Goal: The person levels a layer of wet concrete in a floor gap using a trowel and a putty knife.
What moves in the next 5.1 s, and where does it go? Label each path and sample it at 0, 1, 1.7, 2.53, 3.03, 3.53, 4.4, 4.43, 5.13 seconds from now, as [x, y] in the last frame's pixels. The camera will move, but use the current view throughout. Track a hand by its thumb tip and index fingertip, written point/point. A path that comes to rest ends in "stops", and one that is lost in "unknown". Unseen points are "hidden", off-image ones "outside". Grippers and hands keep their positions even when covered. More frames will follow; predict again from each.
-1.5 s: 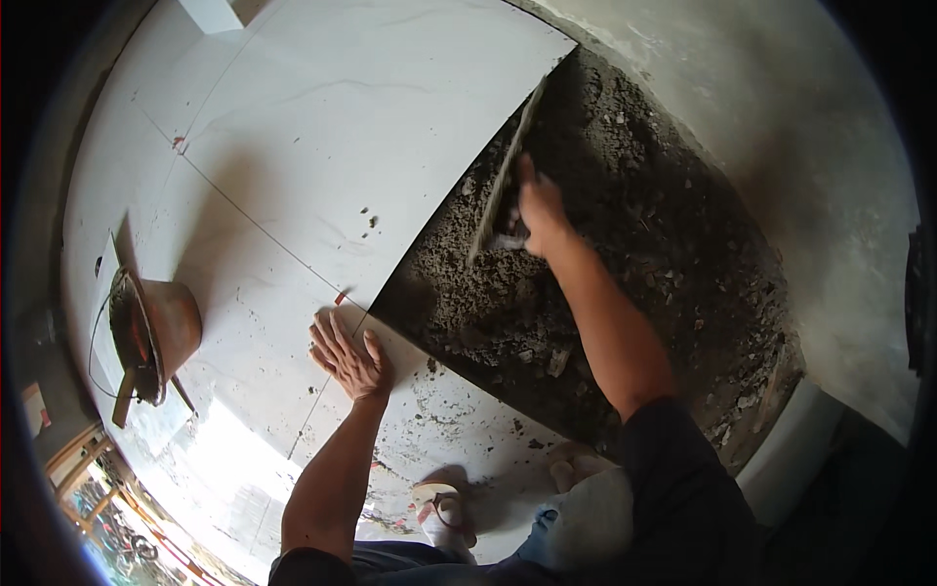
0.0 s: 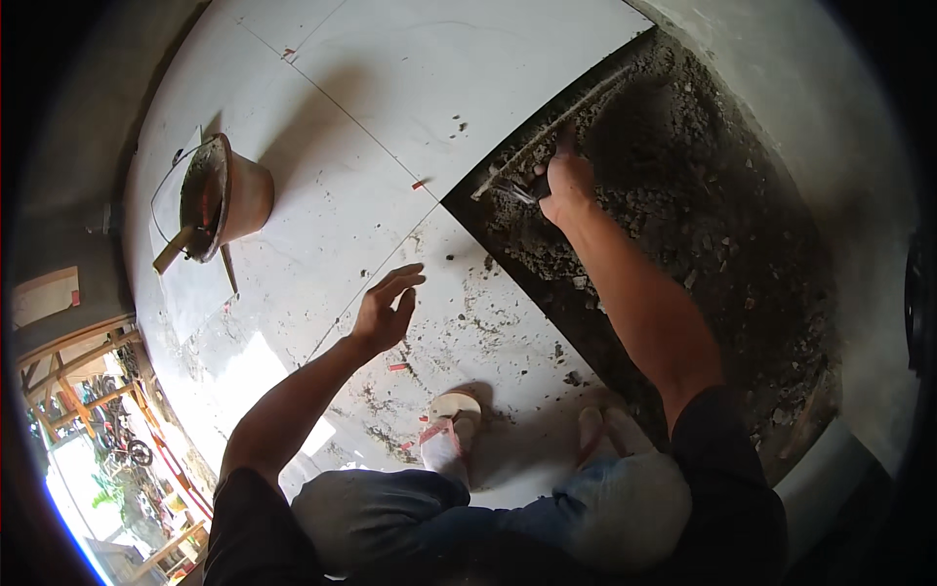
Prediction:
long rectangular steel trowel: [548, 135] [635, 269] [695, 256] [551, 210] [573, 216] [540, 297] [538, 294] [538, 300] [546, 300]
left hand: [410, 290]/[422, 277] [457, 263]/[440, 222] [611, 415]/[629, 386] [473, 255]/[469, 235] [519, 310]/[519, 292] [460, 327]/[434, 293] [420, 268]/[383, 253] [420, 268]/[383, 253] unknown
right hand: [569, 125]/[541, 140] [641, 273]/[635, 278] [707, 253]/[696, 243] [576, 205]/[564, 212] [590, 224]/[578, 235] [562, 288]/[570, 304] [554, 277]/[564, 288] [556, 286]/[565, 296] [561, 296]/[563, 300]

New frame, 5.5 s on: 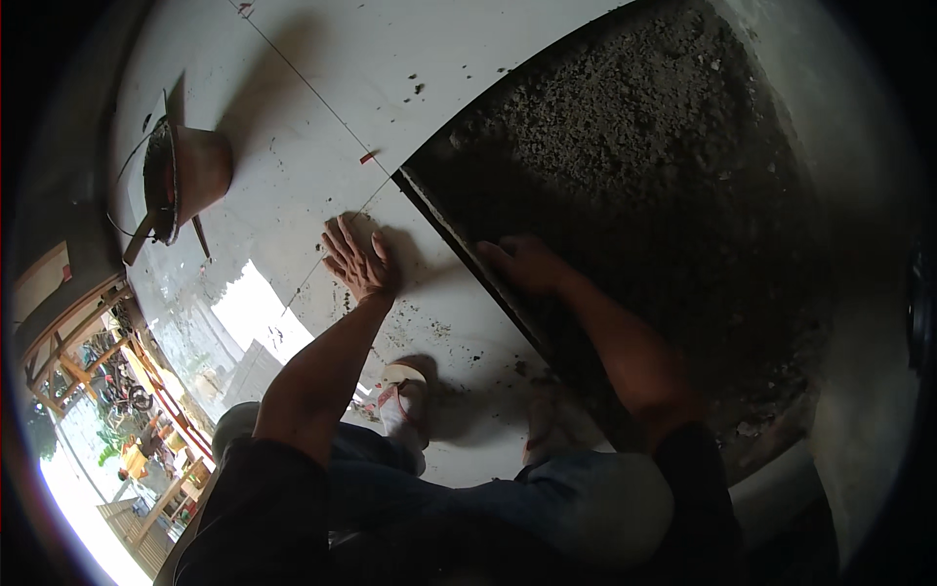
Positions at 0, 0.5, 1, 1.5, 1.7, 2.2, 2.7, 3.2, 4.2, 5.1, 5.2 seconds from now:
long rectangular steel trowel: [476, 267] [494, 262] [621, 434] [602, 418] [631, 456] [647, 412] [707, 392] [707, 392] hidden hidden hidden
metal putty knife: hidden hidden [582, 476] [582, 476] [582, 476] [582, 476] [582, 476] [582, 476] [512, 313] [474, 246] [479, 254]
left hand: [378, 233]/[339, 217] [380, 228]/[342, 211] [488, 307]/[490, 264] [531, 362]/[526, 321] [549, 389]/[560, 354] [562, 399]/[573, 370] [576, 369]/[580, 350] [376, 237]/[379, 213] [395, 199]/[353, 178] [396, 203]/[363, 178] [394, 206]/[362, 180]
right hand: [485, 249]/[502, 266] [505, 254]/[512, 275] [634, 426]/[638, 426] [616, 422]/[615, 410] [641, 455]/[649, 443] [655, 431]/[655, 422] [709, 490]/[712, 490] [520, 482]/[530, 477] [549, 351]/[546, 324] [506, 285]/[501, 260] [511, 291]/[506, 265]

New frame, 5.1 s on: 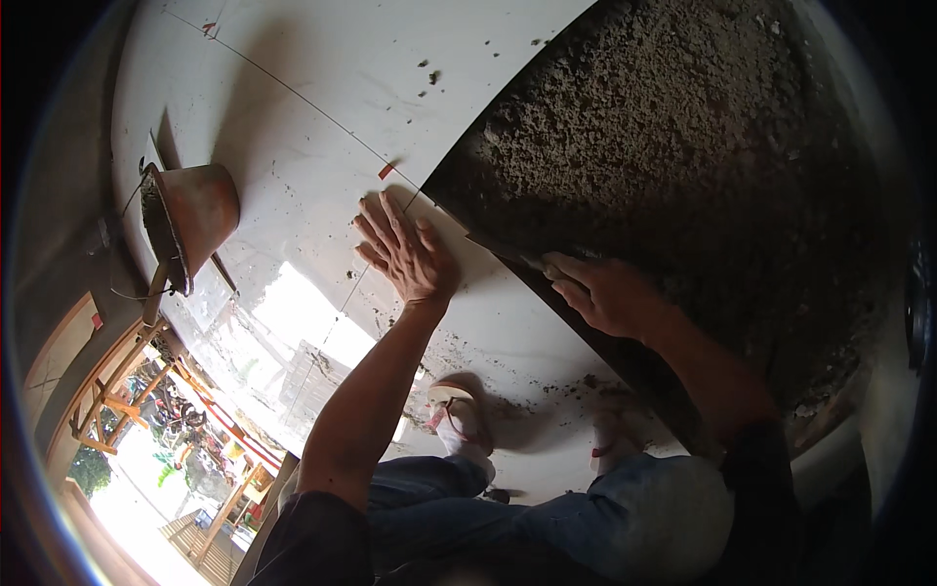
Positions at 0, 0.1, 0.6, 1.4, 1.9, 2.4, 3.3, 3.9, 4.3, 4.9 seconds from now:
metal putty knife: [523, 258] [530, 269] [479, 225] [494, 233] [488, 210] [490, 198] [485, 205] [492, 203] [479, 194] [472, 206]
right hand: [564, 297]/[555, 267] [571, 306]/[561, 275] [528, 264]/[527, 235] [527, 251]/[526, 224] [533, 230]/[528, 208] [531, 220]/[533, 199] [527, 221]/[522, 201] [523, 208]/[519, 188] [515, 211]/[516, 192] [510, 225]/[517, 214]

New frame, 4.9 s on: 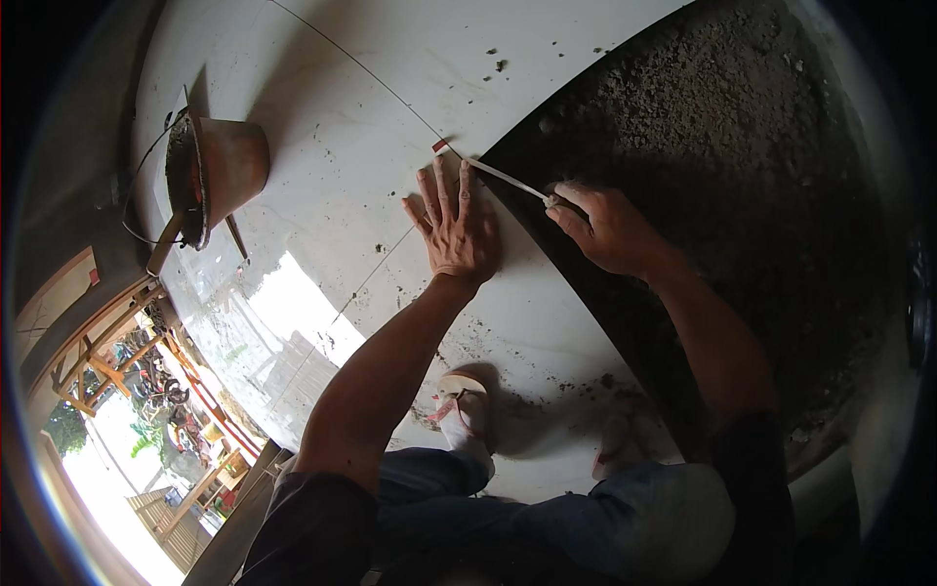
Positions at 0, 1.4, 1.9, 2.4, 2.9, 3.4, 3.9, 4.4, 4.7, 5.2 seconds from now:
metal putty knife: [524, 188] [638, 183] [603, 187] [602, 185] [523, 190] [609, 87] [518, 149] [518, 148] [620, 251] [803, 276]
left hand: [483, 210]/[461, 163] [448, 165]/[428, 119] [483, 192]/[465, 143] [476, 200]/[468, 153] [463, 202]/[454, 153] [467, 198]/[462, 151] [466, 197]/[460, 150] [463, 197]/[451, 147] [464, 203]/[451, 152] [531, 236]/[492, 184]
right hand: [558, 211]/[562, 205] [634, 222]/[630, 229] [601, 228]/[602, 234] [601, 229]/[598, 227] [555, 218]/[550, 196] [645, 94]/[632, 72] [566, 140]/[565, 140] [578, 142]/[551, 135] [664, 245]/[652, 232] [770, 287]/[764, 284]

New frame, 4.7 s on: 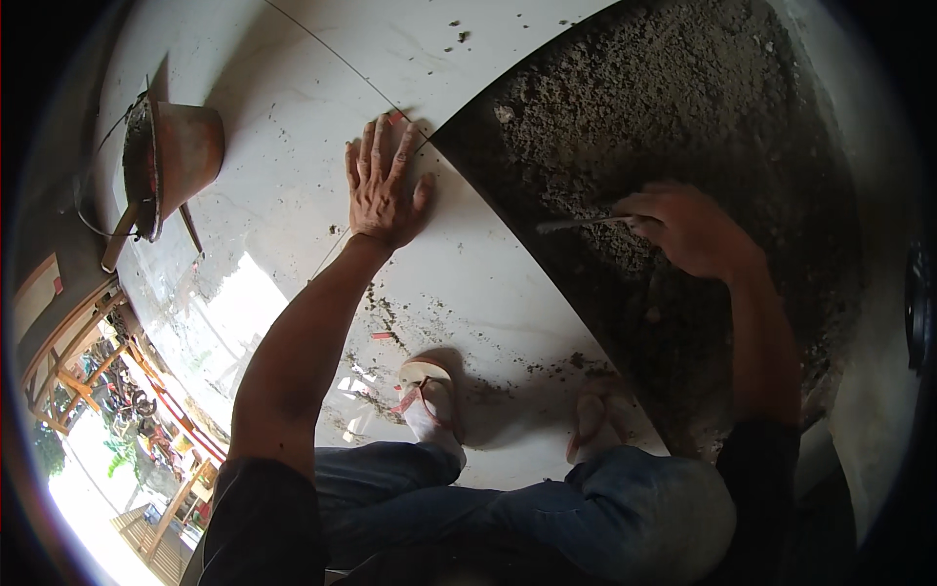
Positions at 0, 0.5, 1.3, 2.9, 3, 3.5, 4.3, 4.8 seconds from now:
metal putty knife: [593, 223] [783, 251] [567, 193] [539, 226] [525, 201] [529, 214] [501, 171] [523, 179]
left hand: [428, 177]/[415, 123] [498, 210]/[457, 155] [463, 175]/[435, 128] [445, 202]/[412, 153] [445, 203]/[412, 154] [442, 195]/[411, 151] [460, 193]/[426, 144] [483, 222]/[464, 166]
right hand: [639, 216]/[626, 203] [749, 262]/[742, 260] [587, 252]/[594, 234] [567, 239]/[566, 227] [563, 230]/[564, 219] [557, 231]/[558, 222] [533, 205]/[535, 186] [553, 226]/[561, 200]

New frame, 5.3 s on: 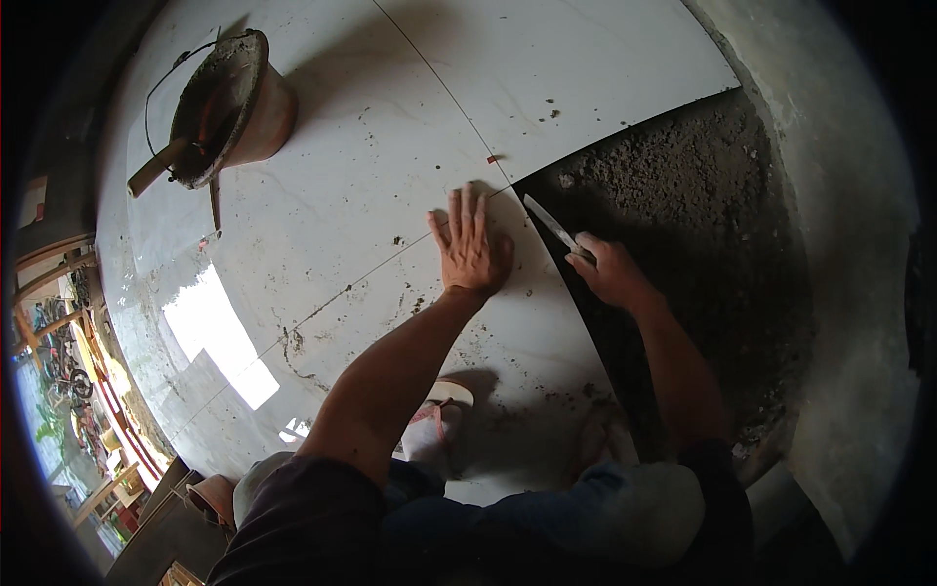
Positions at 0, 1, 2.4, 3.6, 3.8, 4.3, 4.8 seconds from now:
metal putty knife: [556, 230] [587, 258] hidden [615, 248] [606, 223] [561, 246] [629, 355]
left hand: [506, 239]/[492, 193] [502, 222]/[508, 177] [521, 229]/[521, 182] [501, 228]/[502, 189] [497, 219]/[486, 179] [503, 243]/[481, 198] [503, 245]/[477, 200]
right hand: [572, 261]/[576, 249] [599, 288]/[605, 279] [520, 63]/[527, 95] [618, 290]/[637, 280] [611, 275]/[617, 269] [587, 277]/[581, 264] [650, 370]/[643, 361]

